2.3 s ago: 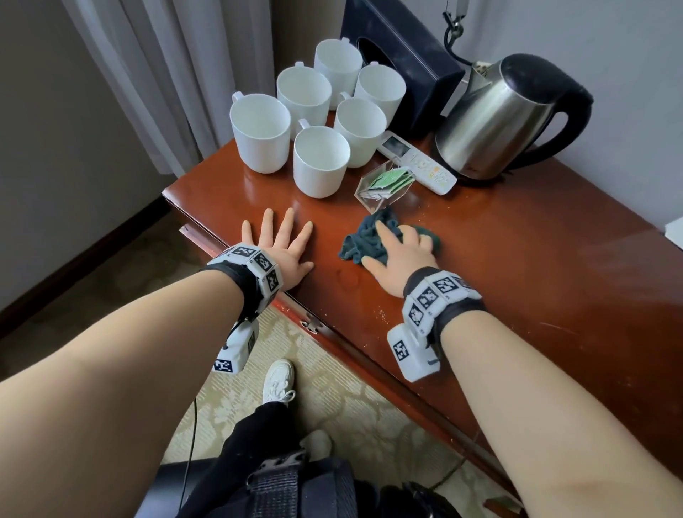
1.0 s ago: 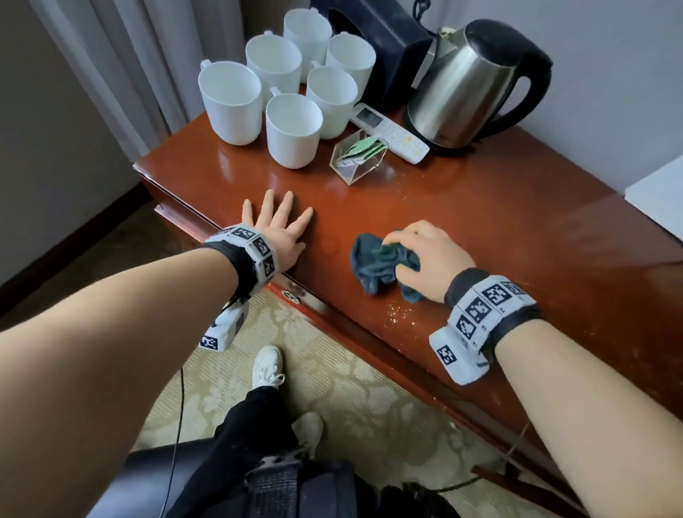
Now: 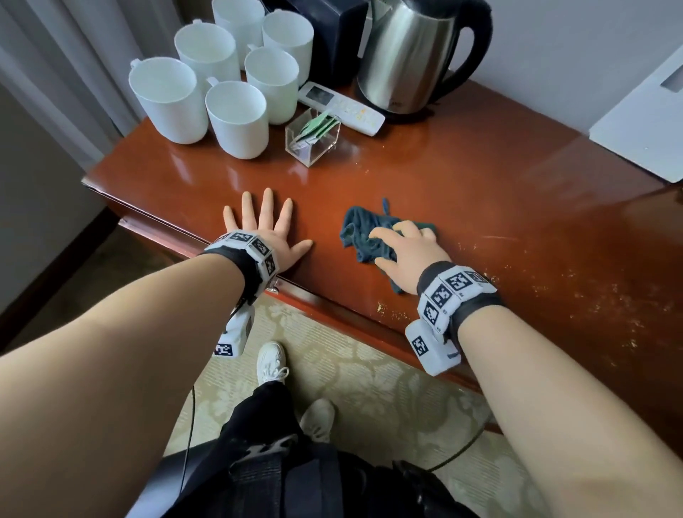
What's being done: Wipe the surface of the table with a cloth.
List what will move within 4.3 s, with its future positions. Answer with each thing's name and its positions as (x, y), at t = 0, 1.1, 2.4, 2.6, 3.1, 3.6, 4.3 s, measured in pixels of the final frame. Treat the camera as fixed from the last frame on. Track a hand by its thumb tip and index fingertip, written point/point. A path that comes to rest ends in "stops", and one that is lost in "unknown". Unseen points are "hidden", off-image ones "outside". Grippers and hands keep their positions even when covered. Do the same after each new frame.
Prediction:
dark teal cloth: (374, 237) (406, 201) (391, 193) (375, 172) (413, 195) (402, 230) (400, 273)
left hand: (313, 238)/(288, 198) (337, 227)/(329, 173) (352, 235)/(347, 174) (351, 236)/(346, 176) (349, 237)/(344, 181) (347, 239)/(345, 182) (351, 233)/(343, 187)
right hand: (379, 256)/(370, 235) (420, 206)/(424, 177) (397, 186)/(376, 162) (377, 171)/(372, 140) (424, 190)/(396, 186) (403, 236)/(388, 216) (389, 274)/(390, 253)

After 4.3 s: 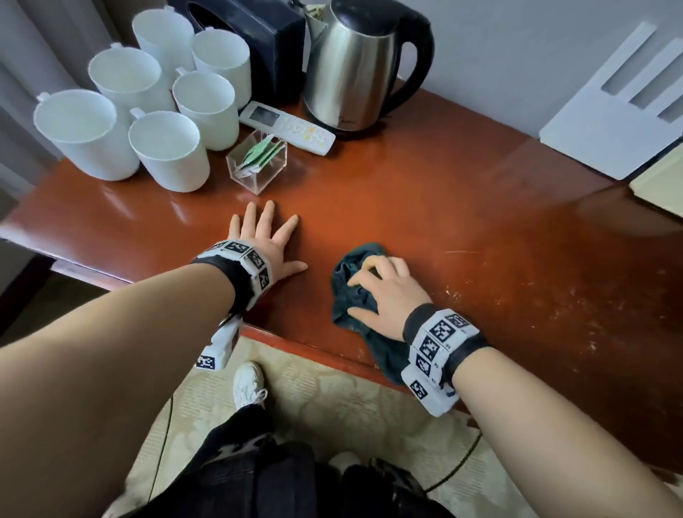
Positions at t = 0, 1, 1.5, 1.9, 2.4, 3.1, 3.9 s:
dark teal cloth: (360, 302) (450, 366) (442, 285) (430, 335) (511, 366) (503, 360) (571, 372)
left hand: (307, 264)/(296, 215) (339, 316)/(324, 276) (357, 329)/(324, 274) (357, 328)/(324, 275) (392, 316)/(364, 274) (382, 320)/(365, 274) (450, 333)/(441, 292)
right hand: (349, 305)/(349, 282) (455, 359)/(434, 349) (439, 290)/(442, 277) (442, 328)/(434, 314) (522, 374)/(511, 347) (526, 374)/(497, 364) (612, 381)/(603, 341)

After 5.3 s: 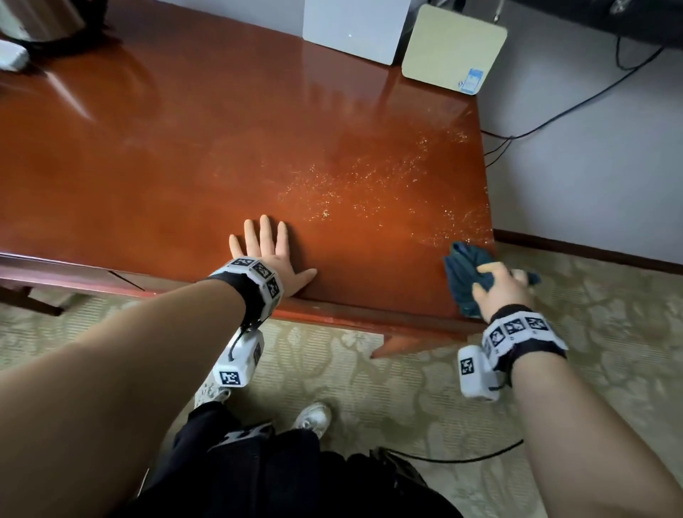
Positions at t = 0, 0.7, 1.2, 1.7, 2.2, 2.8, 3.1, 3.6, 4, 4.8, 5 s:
dark teal cloth: (471, 276) (360, 243) (488, 273) (384, 252) (432, 223) (376, 238) (366, 227) (493, 196) (460, 192) (512, 192) (457, 232)
left hand: (316, 269)/(280, 222) (315, 271)/(280, 223) (317, 270)/(281, 222) (315, 271)/(281, 221) (315, 270)/(281, 221) (314, 272)/(285, 220) (328, 273)/(327, 210) (423, 262)/(415, 212) (425, 260)/(415, 212) stops
right hand: (476, 284)/(479, 272) (352, 274)/(351, 249) (490, 281)/(499, 270) (382, 262)/(395, 233) (430, 245)/(430, 223) (411, 234)/(397, 197) (365, 258)/(357, 227) (491, 217)/(489, 198) (468, 193)/(455, 171) (508, 192)/(515, 169) (453, 236)/(453, 204)

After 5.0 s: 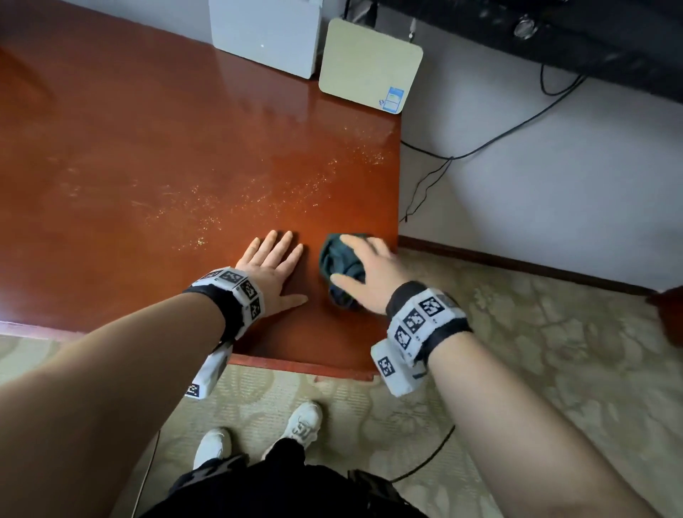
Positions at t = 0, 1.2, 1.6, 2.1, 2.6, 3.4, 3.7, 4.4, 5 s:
dark teal cloth: (343, 267) (408, 356) (302, 313) (102, 257) (240, 221) (124, 235) (216, 180) (327, 181) (297, 156)
left hand: (307, 298)/(302, 243) (239, 339)/(247, 285) (224, 339)/(234, 282) (111, 308)/(57, 231) (112, 307)/(59, 232) (111, 307)/(58, 231) (112, 309)/(59, 230) (259, 255)/(219, 198) (288, 247)/(239, 190)
right hand: (334, 272)/(343, 234) (410, 352)/(421, 334) (304, 336)/(307, 310) (117, 287)/(92, 267) (235, 213)/(236, 195) (133, 262)/(106, 239) (217, 204)/(209, 179) (342, 194)/(324, 176) (326, 137)/(323, 122)

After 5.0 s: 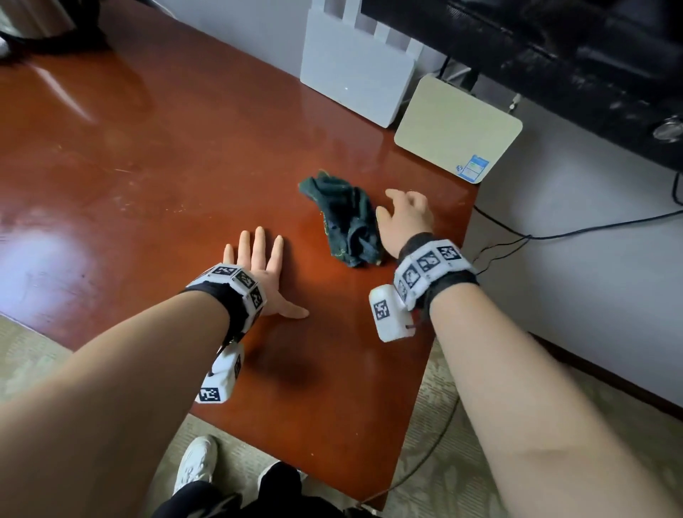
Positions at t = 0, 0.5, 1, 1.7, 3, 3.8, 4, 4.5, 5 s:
dark teal cloth: (346, 218) (343, 197) (466, 226) (377, 174) (392, 203) (408, 208) (375, 180) (335, 203) (229, 186)
left hand: (309, 314)/(277, 237) (308, 314)/(277, 235) (309, 314)/(279, 236) (344, 238)/(337, 170) (297, 257)/(298, 185) (266, 277)/(248, 206) (265, 277)/(249, 206) (207, 283)/(182, 200) (60, 258)/(40, 181)
right hand: (382, 207)/(384, 187) (350, 215)/(340, 192) (473, 217)/(471, 194) (393, 192)/(382, 165) (385, 227)/(377, 214) (388, 222)/(408, 192) (362, 197)/(372, 166) (343, 220)/(345, 190) (212, 211)/(225, 173)

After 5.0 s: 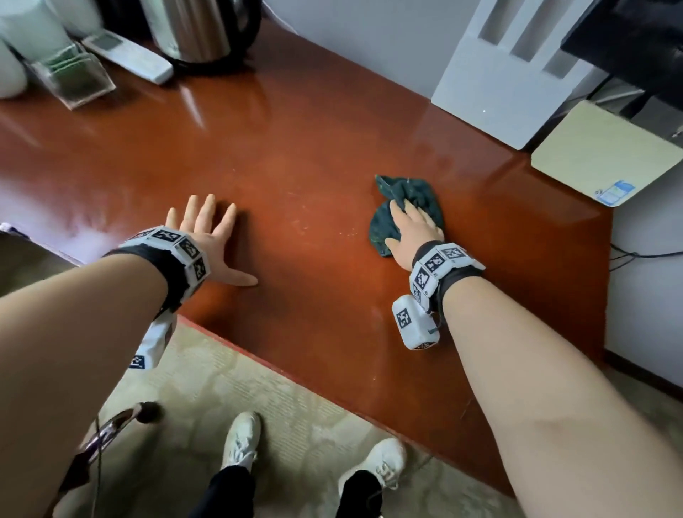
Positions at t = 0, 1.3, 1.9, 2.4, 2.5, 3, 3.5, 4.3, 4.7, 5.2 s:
dark teal cloth: (401, 211) (273, 267) (293, 324) (366, 350) (433, 381) (422, 353) (631, 490) (444, 238) (344, 163) (309, 169)
left hand: (259, 281)/(231, 206) (225, 298)/(225, 205) (227, 292)/(232, 237) (310, 338)/(323, 282) (318, 345)/(328, 290) (323, 345)/(330, 290) (406, 400)/(417, 327) (245, 209)/(246, 148) (221, 194)/(225, 140) (173, 203)/(185, 148)
right hand: (386, 235)/(392, 198) (285, 296)/(264, 263) (274, 314)/(302, 275) (351, 372)/(352, 334) (418, 393)/(423, 358) (395, 388)/(400, 357) (664, 484)/(667, 461) (425, 230)/(444, 209) (320, 159)/(342, 137) (299, 167)/(317, 144)

